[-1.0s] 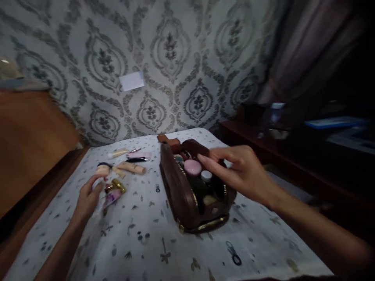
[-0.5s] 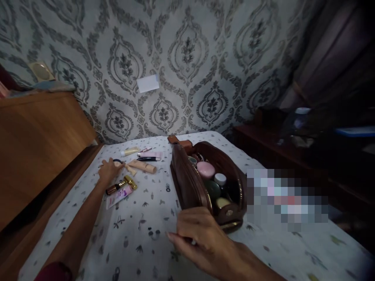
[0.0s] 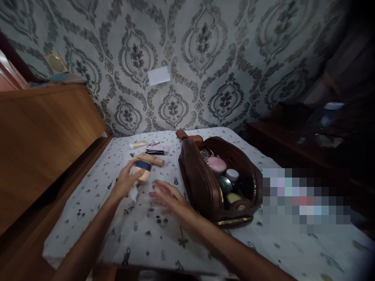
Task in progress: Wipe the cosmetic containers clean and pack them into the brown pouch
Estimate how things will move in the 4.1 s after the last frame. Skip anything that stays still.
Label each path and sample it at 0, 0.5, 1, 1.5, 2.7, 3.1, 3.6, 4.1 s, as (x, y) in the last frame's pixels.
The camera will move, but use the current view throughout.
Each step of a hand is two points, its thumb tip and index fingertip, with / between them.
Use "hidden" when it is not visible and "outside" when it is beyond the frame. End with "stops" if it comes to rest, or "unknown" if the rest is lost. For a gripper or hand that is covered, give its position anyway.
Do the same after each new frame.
white wipe: (133, 192) (139, 204) (147, 218) (151, 223) (143, 200) (141, 221) (139, 236) (137, 232)
beige roll-on with navy cap: (141, 170) (147, 181) (155, 195) (153, 198) (153, 198) (149, 206) (143, 210) (155, 197)
left hand: (142, 167)/(141, 162) (160, 203)/(167, 194) (144, 188)/(153, 185) (152, 205)/(143, 184) (147, 196)/(144, 182) (145, 192)/(150, 185) (138, 191)/(146, 191) (145, 203)/(142, 196)
right hand: (155, 190)/(152, 185) (151, 210)/(151, 200) (148, 209)/(155, 192) (153, 210)/(152, 191) (147, 212)/(149, 194) (148, 219)/(149, 196) (144, 225)/(146, 195) (156, 214)/(154, 184)

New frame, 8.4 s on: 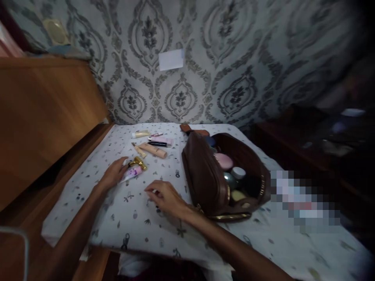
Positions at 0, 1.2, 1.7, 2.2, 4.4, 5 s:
white wipe: (127, 163) hidden hidden (152, 207) (121, 189) (137, 167)
amber bottle with gold label and cap: (130, 164) (154, 188) (145, 183) (157, 174) hidden hidden
right hand: (148, 193)/(142, 193) (154, 188)/(152, 186) (151, 187)/(154, 187) (160, 189)/(166, 191) (168, 251)/(175, 250) (151, 183)/(150, 177)

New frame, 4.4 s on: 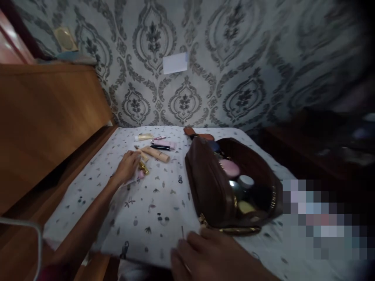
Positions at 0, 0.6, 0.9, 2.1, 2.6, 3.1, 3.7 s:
white wipe: (122, 194) (139, 172) (156, 183) (156, 198) (151, 192) (147, 192) (148, 194)
shiny gold cosmetic tube: (143, 167) (147, 167) (173, 181) (172, 191) (163, 187) (157, 187) (156, 183)
left hand: (138, 158)/(140, 158) (145, 157)/(143, 158) (162, 167)/(154, 166) (161, 183)/(163, 180) (156, 172)/(157, 175) (155, 172)/(152, 180) (154, 170)/(152, 179)
right hand: (168, 267)/(175, 267) (152, 189)/(152, 182) (162, 185)/(159, 179) (156, 192)/(166, 197) (158, 188)/(158, 193) (153, 193)/(159, 192) (155, 189)/(158, 188)

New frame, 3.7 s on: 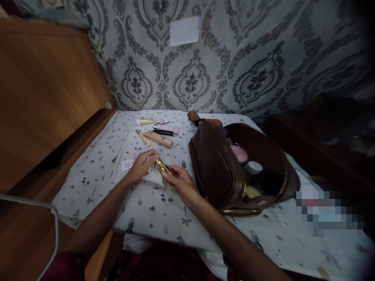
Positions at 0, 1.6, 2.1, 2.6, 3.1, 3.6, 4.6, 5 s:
white wipe: (153, 177) (151, 176) (151, 176) (151, 177) (150, 178) (150, 178) (158, 178) (166, 182)
shiny gold cosmetic tube: (163, 166) (166, 163) (166, 164) (165, 164) (165, 164) (166, 165) (163, 166) (169, 160)
left hand: (159, 154)/(156, 163) (159, 155)/(161, 154) (158, 155)/(161, 154) (160, 156)/(161, 153) (159, 155)/(157, 158) (159, 156)/(158, 158) (161, 152)/(165, 153) (171, 165)/(175, 158)
right hand: (161, 172)/(162, 172) (166, 169)/(170, 165) (173, 160)/(166, 172) (171, 163)/(168, 172) (167, 167)/(168, 172) (167, 166)/(167, 171) (164, 168)/(164, 178) (165, 166)/(170, 173)

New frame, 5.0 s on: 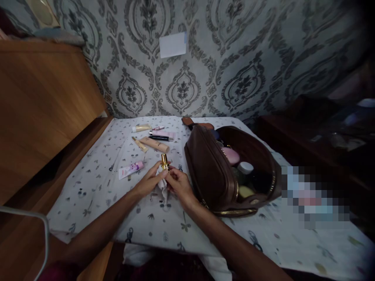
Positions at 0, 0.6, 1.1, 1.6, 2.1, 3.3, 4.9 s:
white wipe: (163, 187) (151, 181) (158, 185) (157, 187) (154, 194) (161, 204) hidden
shiny gold cosmetic tube: (165, 165) (156, 175) (163, 173) (161, 166) (161, 176) (171, 189) (238, 124)
left hand: (168, 170)/(171, 163) (157, 159)/(157, 163) (166, 167)/(165, 159) (166, 169)/(167, 161) (165, 169)/(165, 181) (169, 168)/(164, 183) unknown
right hand: (162, 172)/(167, 178) (156, 181)/(158, 180) (159, 185)/(165, 181) (162, 175)/(165, 169) (170, 166)/(168, 165) (187, 206)/(183, 199) (242, 126)/(236, 124)

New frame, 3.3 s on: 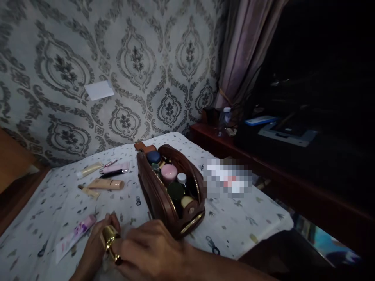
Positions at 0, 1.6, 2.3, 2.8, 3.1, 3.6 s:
white wipe: (110, 269) hidden (108, 230) (109, 236) (107, 236) (106, 238)
shiny gold cosmetic tube: (111, 244) (158, 148) (155, 152) (166, 149) stops
right hand: (115, 266)/(116, 255) (161, 149)/(157, 148) (156, 153)/(154, 154) (166, 150)/(163, 149) (170, 149)/(167, 150) (169, 149)/(168, 153)

